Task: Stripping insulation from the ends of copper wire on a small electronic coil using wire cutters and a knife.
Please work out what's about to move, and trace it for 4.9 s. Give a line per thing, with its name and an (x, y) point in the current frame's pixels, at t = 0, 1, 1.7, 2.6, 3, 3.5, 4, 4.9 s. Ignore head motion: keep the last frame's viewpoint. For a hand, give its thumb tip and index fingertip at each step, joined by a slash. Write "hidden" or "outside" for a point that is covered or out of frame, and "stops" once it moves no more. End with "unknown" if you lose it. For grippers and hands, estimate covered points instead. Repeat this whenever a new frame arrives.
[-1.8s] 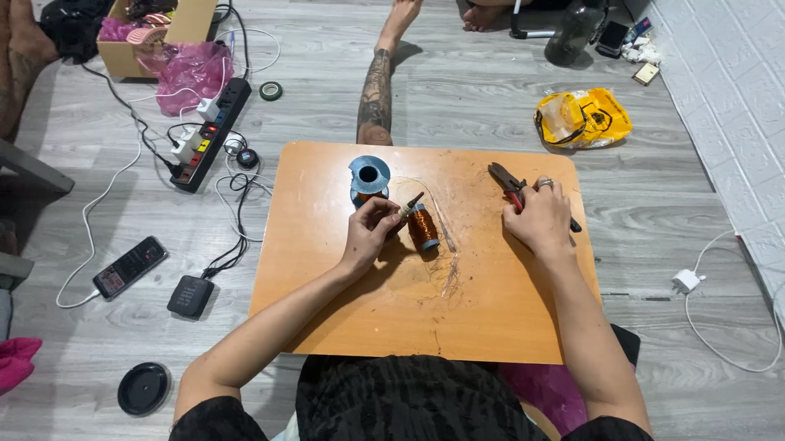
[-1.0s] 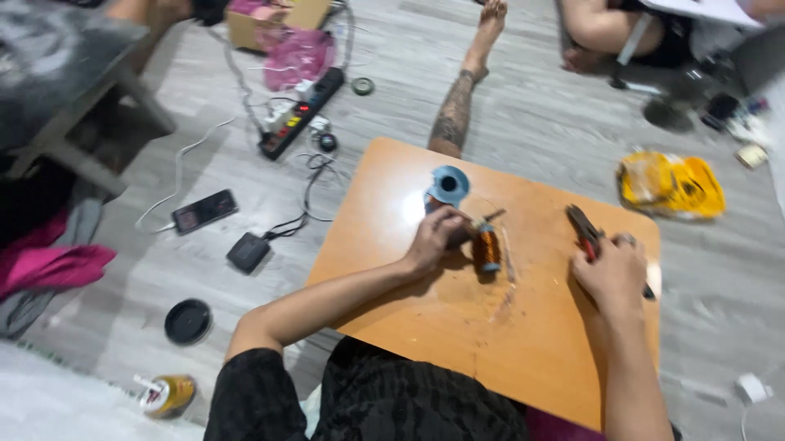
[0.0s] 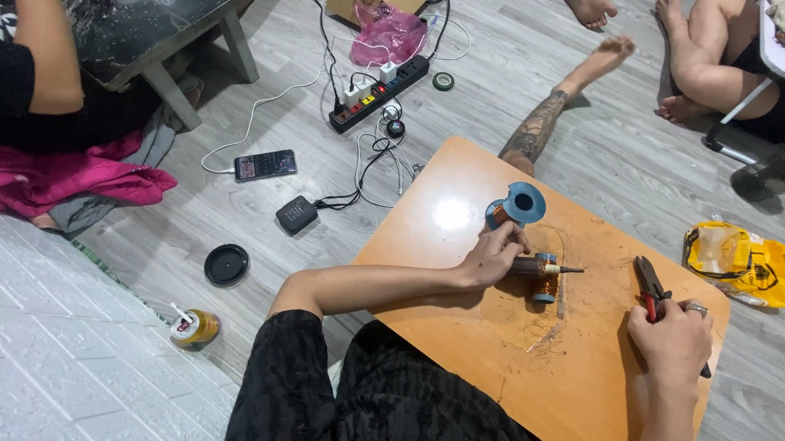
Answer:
dark motor armature with metal shaft: (531, 266) (529, 263) (527, 263) (522, 263) (522, 251) (523, 254) (527, 264) (527, 263)
red and black handled pliers: (653, 293) (654, 294) (652, 296) (652, 296) (627, 284) (580, 290) stops
left hand: (517, 246)/(524, 244) (541, 267)/(531, 259) (540, 268)/(527, 256) (515, 255)/(529, 250) (528, 268)/(539, 244) (534, 272)/(530, 244) (532, 279)/(537, 250) (533, 279)/(538, 253)
right hand: (642, 308)/(654, 323) (641, 311)/(657, 319) (638, 312)/(654, 320) (640, 315)/(658, 323) (623, 298)/(629, 307) (580, 294)/(593, 299) (577, 299)/(589, 299) (574, 302)/(590, 306)

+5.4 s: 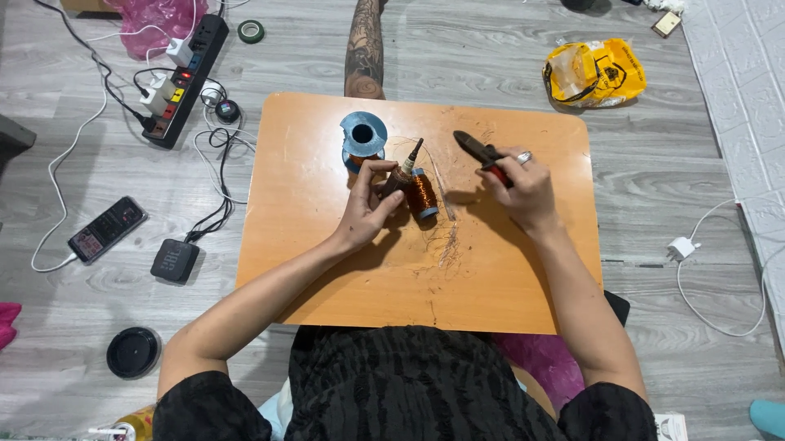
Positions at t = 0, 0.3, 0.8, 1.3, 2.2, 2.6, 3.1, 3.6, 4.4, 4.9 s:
red and black handled pliers: (486, 156) (470, 171) (450, 184) (449, 184) (449, 186) (449, 184) (446, 185) (451, 181) stops
right hand: (480, 169)/(496, 171) (465, 181)/(483, 179) (452, 195)/(466, 188) (452, 196)/(466, 189) (450, 198)/(463, 191) (450, 197)/(463, 189) (448, 198)/(461, 190) (458, 195)/(463, 189) stops

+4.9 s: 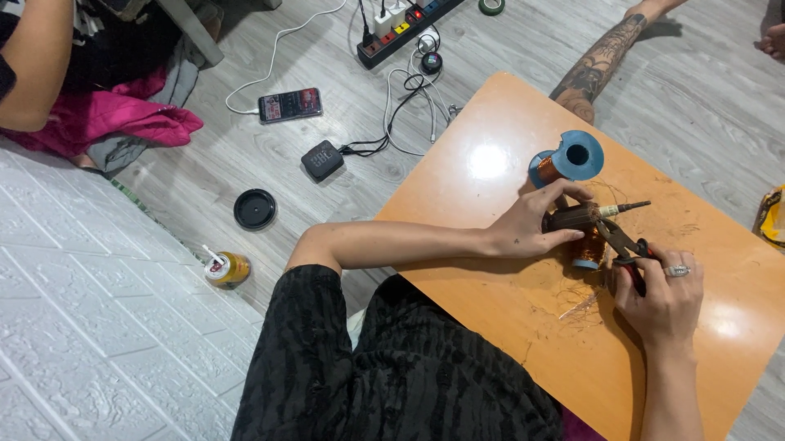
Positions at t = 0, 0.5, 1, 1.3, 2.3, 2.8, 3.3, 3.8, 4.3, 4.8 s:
dark motor armature with metal shaft: (578, 217) (578, 219) (578, 215) (578, 215) (582, 223) (581, 224) (579, 227) (570, 231) (571, 227) (573, 212)
red and black handled pliers: (627, 246) (625, 245) (629, 243) (633, 245) (632, 262) (633, 255) (634, 260) (625, 258) (624, 258) (669, 268)
left hand: (575, 236)/(588, 197) (575, 237)/(590, 200) (578, 235)/(592, 200) (578, 233)/(591, 198) (585, 243)/(584, 212) (590, 236)/(587, 211) (591, 239)/(589, 212) (581, 239)/(585, 218) (581, 235)/(589, 214) (583, 222)/(585, 195)
right hand: (625, 262)/(638, 262) (625, 263)/(639, 265) (628, 259)/(642, 264) (628, 260)/(641, 260) (624, 270)/(637, 271) (629, 269)/(645, 269) (632, 274)/(644, 273) (620, 275)/(634, 269) (619, 274)/(632, 270) (658, 268)/(662, 279)

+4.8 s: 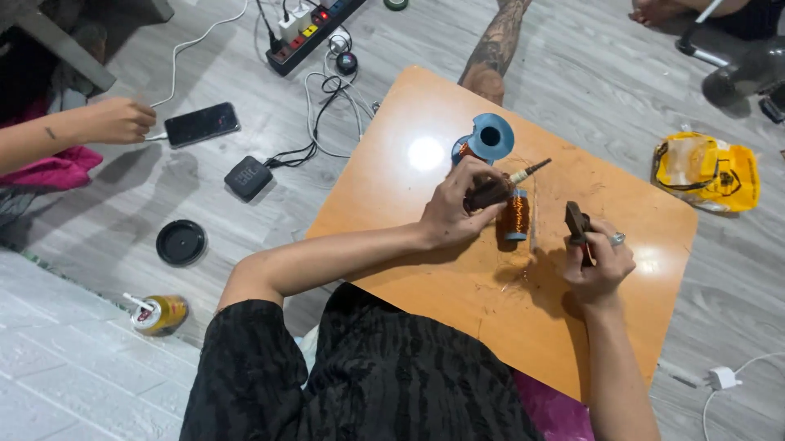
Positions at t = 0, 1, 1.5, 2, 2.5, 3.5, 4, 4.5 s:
dark motor armature with metal shaft: (493, 192) (493, 197) (508, 199) (513, 199) (515, 204) (502, 201) (532, 231) (539, 225)
red and black handled pliers: (578, 230) (572, 224) (564, 231) (559, 227) (553, 230) (578, 226) (597, 200) (588, 207)
left hand: (503, 200)/(501, 175) (509, 214)/(506, 166) (517, 218)/(526, 182) (508, 210)/(523, 197) (514, 209)/(534, 191) (503, 211)/(517, 193) (515, 248)/(534, 210) (535, 241)/(542, 192)
right hand: (569, 232)/(574, 241) (566, 235)/(575, 238) (560, 234)/(571, 238) (552, 234)/(568, 234) (551, 236)/(562, 238) (564, 233)/(580, 236) (550, 259)/(578, 209) (548, 247)/(571, 210)

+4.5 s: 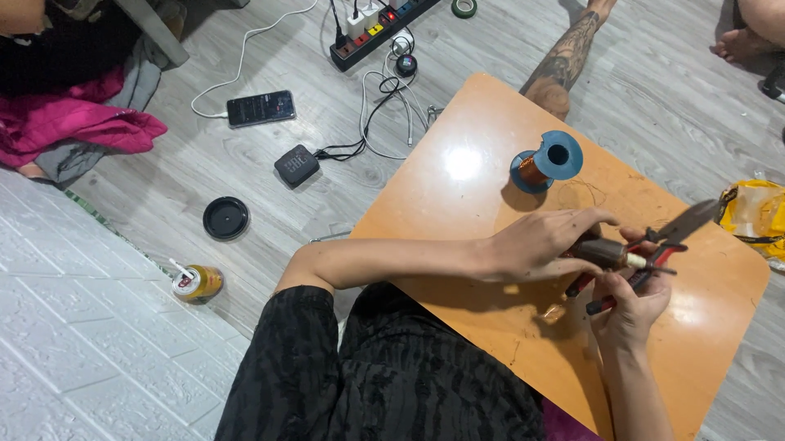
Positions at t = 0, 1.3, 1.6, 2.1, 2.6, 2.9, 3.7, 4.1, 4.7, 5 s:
dark motor armature with metal shaft: (604, 252) (713, 253) (710, 251) (704, 252) (703, 253) (704, 253) (706, 260) (709, 254) (677, 254) (671, 253)
red and black handled pliers: (665, 241) (722, 280) (713, 279) (707, 279) (705, 280) (705, 279) (740, 264) (750, 258) (730, 262) (726, 262)
black smartphone: (261, 108) (274, 121) (277, 136) (276, 141) (276, 139) (275, 139) (284, 158) (278, 171) (330, 171) (330, 171)
left hand: (596, 268)/(614, 218) (278, 143)/(256, 91) (288, 156)/(263, 129) (269, 117)/(267, 136) (267, 114)/(269, 133) (276, 115)/(268, 132) (280, 130)/(269, 143) (284, 151)/(263, 152) outside outside
right hand: (611, 277)/(642, 241) (731, 264)/(752, 247) (726, 264)/(733, 240) (718, 264)/(741, 250) (719, 264)/(740, 250) (719, 263)/(741, 251) (722, 274)/(741, 258) (724, 265)/(745, 245) (684, 262)/(718, 254) (681, 261)/(715, 254)

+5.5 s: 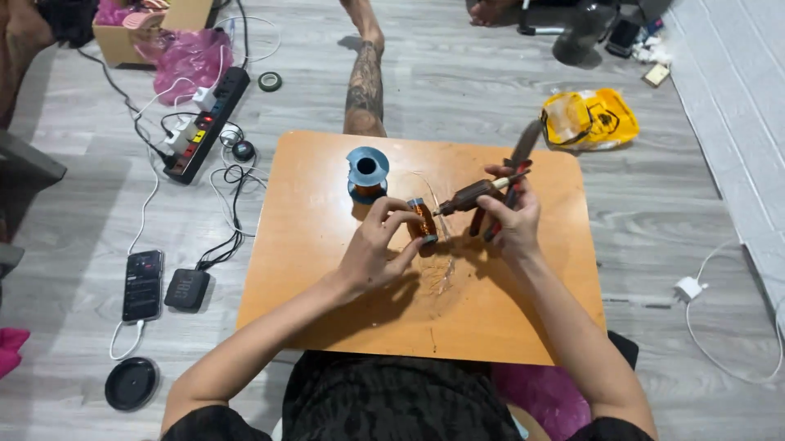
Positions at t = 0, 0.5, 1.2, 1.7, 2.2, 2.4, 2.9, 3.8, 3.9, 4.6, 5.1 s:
dark motor armature with metal shaft: (475, 195) (427, 231) (398, 224) (396, 225) (395, 222) (394, 220) (393, 220) (388, 215) (386, 217) (393, 211) (385, 211)
red and black handled pliers: (514, 168) (466, 188) (473, 197) (454, 218) (452, 222) (450, 221) (447, 220) (476, 195) (492, 174) (537, 169) (496, 191)
left hand: (422, 241)/(421, 220) (431, 251)/(422, 215) (405, 234)/(406, 212) (416, 232)/(405, 207) (415, 229)/(401, 202) (412, 226)/(399, 200) (409, 220)/(400, 196) (395, 222)/(394, 201) (395, 222)/(392, 201) (402, 223)/(397, 199) (401, 219)/(393, 199)
right hand: (476, 201)/(502, 169) (428, 243)/(451, 200) (464, 206)/(480, 215) (451, 224)/(464, 221) (451, 227)/(460, 225) (446, 228)/(459, 225) (449, 225)/(463, 224) (469, 203)/(485, 203) (489, 186)/(503, 187) (538, 191)/(541, 181) (495, 191)/(501, 192)

